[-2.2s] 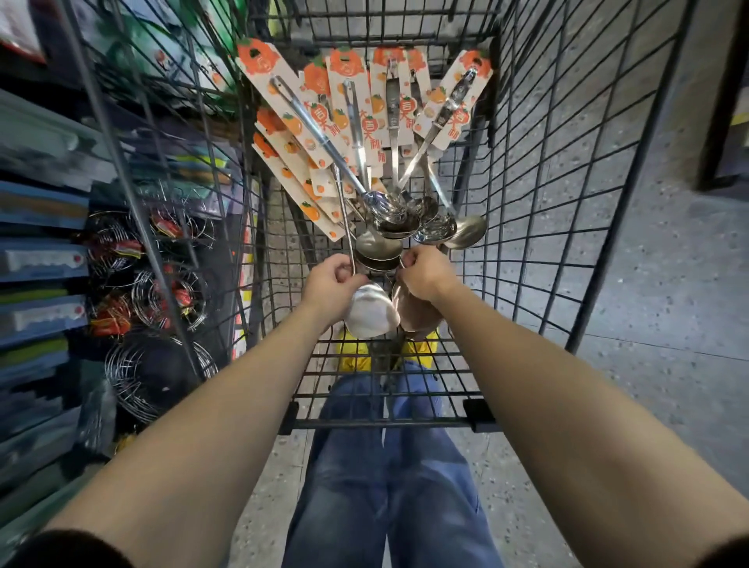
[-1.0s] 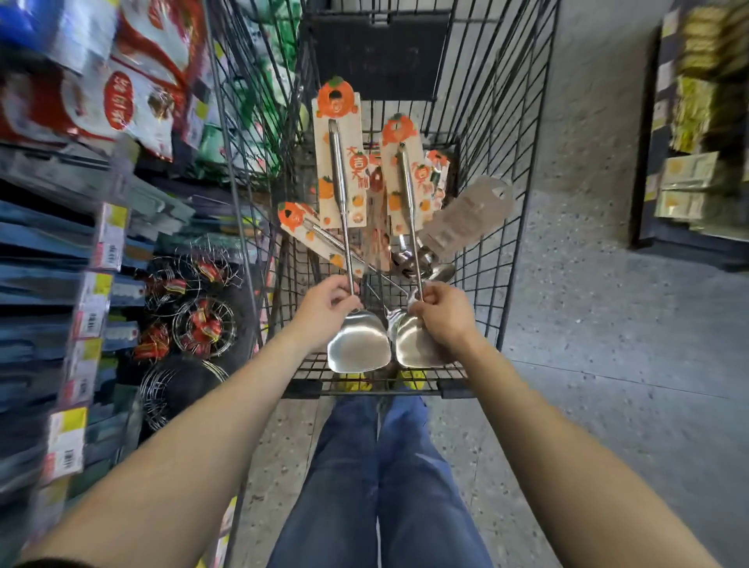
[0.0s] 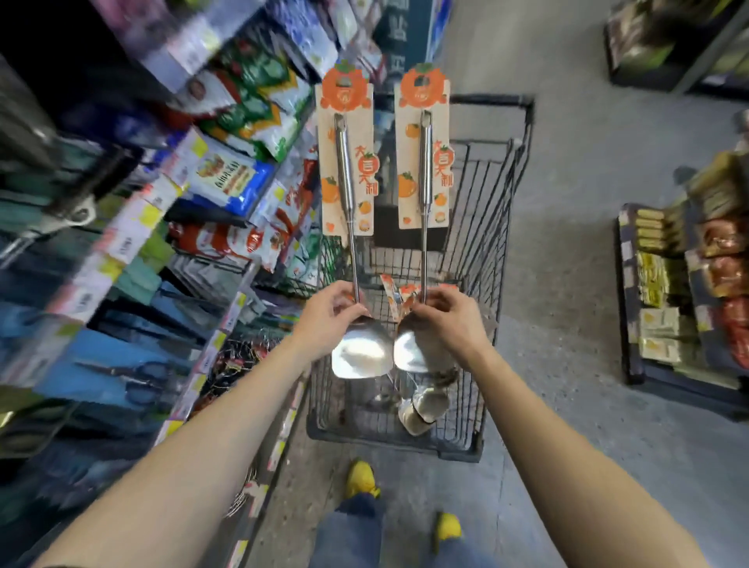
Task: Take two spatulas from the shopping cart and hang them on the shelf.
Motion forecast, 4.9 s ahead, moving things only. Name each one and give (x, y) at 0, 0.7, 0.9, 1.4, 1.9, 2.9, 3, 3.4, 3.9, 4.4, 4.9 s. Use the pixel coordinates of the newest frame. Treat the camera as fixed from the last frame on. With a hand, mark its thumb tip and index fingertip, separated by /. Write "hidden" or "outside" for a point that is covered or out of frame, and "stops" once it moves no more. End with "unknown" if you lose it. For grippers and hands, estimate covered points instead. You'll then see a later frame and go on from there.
steel spatula with orange card: (352, 234) outside hidden hidden hidden hidden hidden hidden hidden hidden hidden
steel spatula with orange card: (424, 225) (172, 266) outside hidden hidden hidden hidden hidden hidden hidden hidden
left hand: (364, 307)/(361, 300) (144, 534)/(131, 530) outside unknown
right hand: (420, 311)/(421, 304) (280, 412)/(282, 399) outside unknown

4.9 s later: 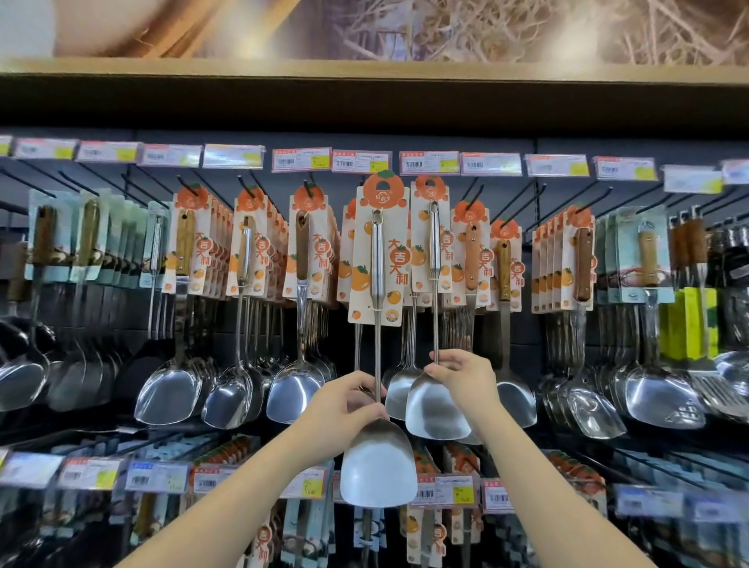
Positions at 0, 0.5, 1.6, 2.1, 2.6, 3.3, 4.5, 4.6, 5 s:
steel spatula with orange card: (378, 337) (386, 337) (424, 329) (427, 313) (420, 316) (415, 313) hidden hidden hidden
left hand: (382, 407)/(383, 399) (392, 407)/(392, 397) (427, 391)/(427, 377) (429, 361)/(427, 344) (420, 366)/(414, 347) (442, 394)/(440, 372) outside unknown
right hand: (426, 368)/(430, 357) (423, 372)/(429, 362) (422, 311)/(440, 272) (423, 286)/(436, 250) (418, 297)/(428, 268) (474, 358)/(467, 346) unknown

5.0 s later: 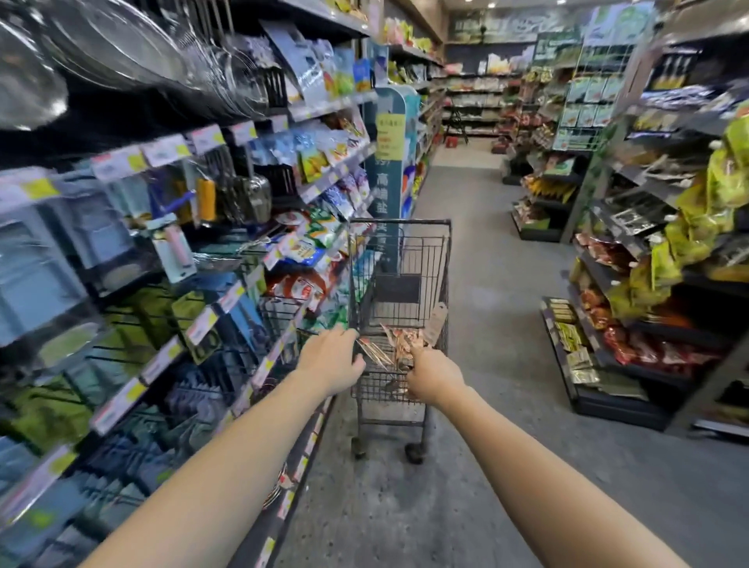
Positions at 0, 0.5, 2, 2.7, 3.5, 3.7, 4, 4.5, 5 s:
steel spatula with orange card: hidden hidden (383, 353) (386, 356) (380, 355) (379, 347) (378, 336) (380, 333) (382, 317)
steel spatula with orange card: hidden hidden (389, 351) (393, 356) (390, 354) (390, 342) (390, 333) (393, 326) (399, 318)
left hand: (363, 350)/(355, 331) (377, 312)/(370, 305) (405, 377)/(400, 385) (404, 383)/(395, 386) (386, 378)/(385, 379) (382, 370)/(381, 371) (380, 359)/(379, 359) (382, 356)/(378, 361) (381, 337)/(383, 342)
right hand: (415, 371)/(412, 346) (417, 330)/(415, 327) (420, 372)/(419, 373) (409, 383)/(408, 376) (394, 380)/(392, 377) (390, 367)/(393, 362) (388, 355)/(391, 353) (388, 347)/(394, 346) (398, 337)/(399, 339)

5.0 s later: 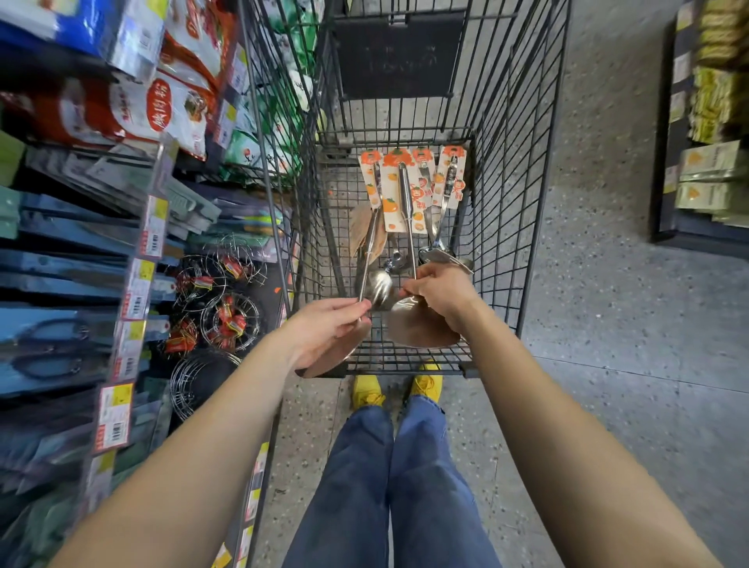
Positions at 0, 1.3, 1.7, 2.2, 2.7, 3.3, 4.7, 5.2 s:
steel spatula with orange card: (364, 281) (289, 120) outside hidden hidden hidden hidden hidden
steel spatula with orange card: (411, 244) (400, 119) outside hidden hidden hidden hidden hidden
left hand: (367, 308)/(373, 308) (313, 250)/(318, 225) (209, 344)/(197, 311) unknown
right hand: (406, 284)/(410, 285) (402, 232)/(412, 234) (389, 249)/(408, 237) unknown

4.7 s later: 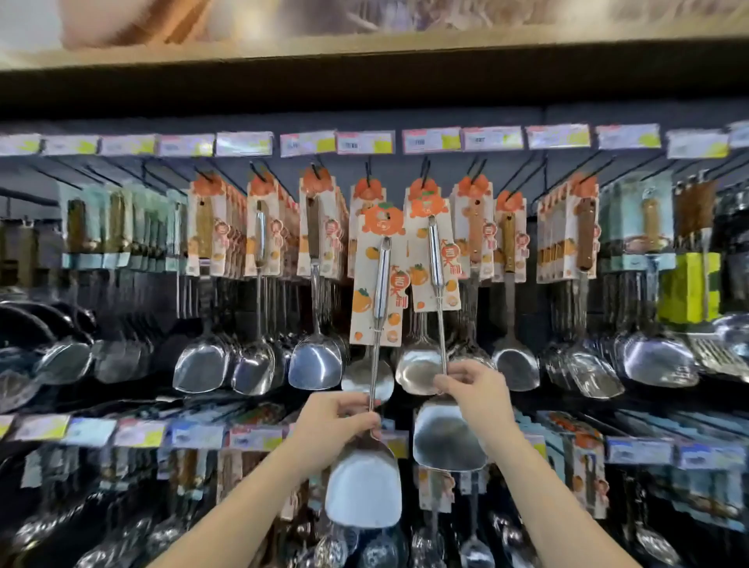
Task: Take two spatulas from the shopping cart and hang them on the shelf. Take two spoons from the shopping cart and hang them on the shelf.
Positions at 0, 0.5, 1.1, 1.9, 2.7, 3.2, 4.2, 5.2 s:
steel spatula with orange card: (376, 357) (379, 325) (375, 310) (407, 321) (435, 284) (430, 289) (419, 291) hidden
steel spatula with orange card: (440, 319) (445, 287) (434, 278) (426, 303) (426, 303) (426, 303) (426, 303) hidden
left hand: (376, 419)/(382, 408) (383, 382)/(388, 370) (380, 366)/(386, 358) (413, 374)/(419, 363) (440, 318)/(435, 301) (432, 325)/(424, 311) (610, 465)/(608, 438) unknown
right hand: (435, 378)/(438, 375) (436, 335)/(441, 330) (427, 323)/(430, 320) (437, 319)/(445, 313) (430, 248)/(448, 226) (423, 264)/(439, 247) (684, 488)/(682, 463) unknown

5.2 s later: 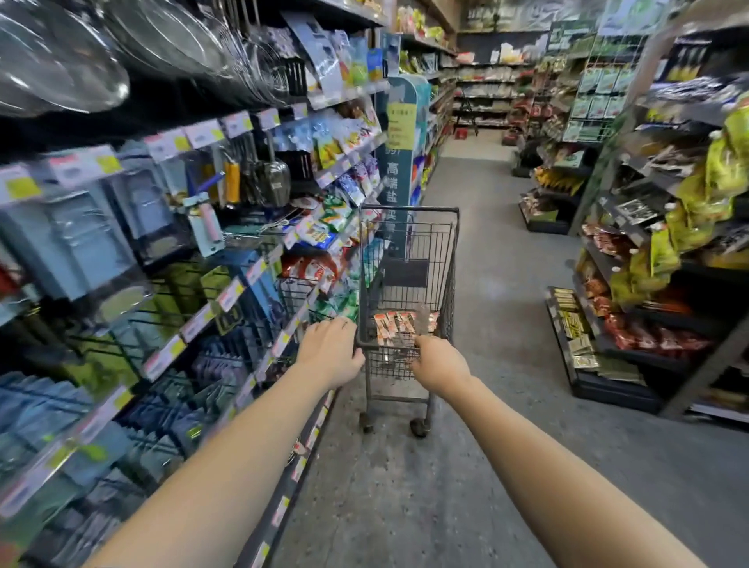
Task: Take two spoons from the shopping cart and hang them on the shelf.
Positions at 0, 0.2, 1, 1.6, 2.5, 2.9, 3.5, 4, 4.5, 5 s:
steel ladle spoon with orange card: (421, 323) (421, 323) (421, 323) (413, 311) (410, 306) (406, 315) (400, 325) (391, 327) (391, 322) (388, 287)
steel ladle spoon with orange card: hidden hidden (427, 326) (427, 326) (427, 326) (427, 326) (427, 326) (426, 328) (423, 327) (420, 298)
left hand: (361, 345)/(352, 328) (371, 318)/(362, 308) (400, 298)/(395, 297) (406, 313)/(401, 314) (403, 305)/(407, 308) (403, 298)/(403, 303) (397, 332)/(397, 334) (394, 333)/(395, 332) (393, 330)/(394, 329) (395, 295)/(394, 295)
right hand: (418, 359)/(416, 348) (420, 335)/(418, 329) (430, 308)/(433, 307) (417, 303)/(416, 309) (410, 281)/(412, 292) (403, 317)/(406, 318) (398, 323)/(395, 324) (421, 331)/(425, 333) (419, 335)/(421, 333) (418, 305)/(418, 304)

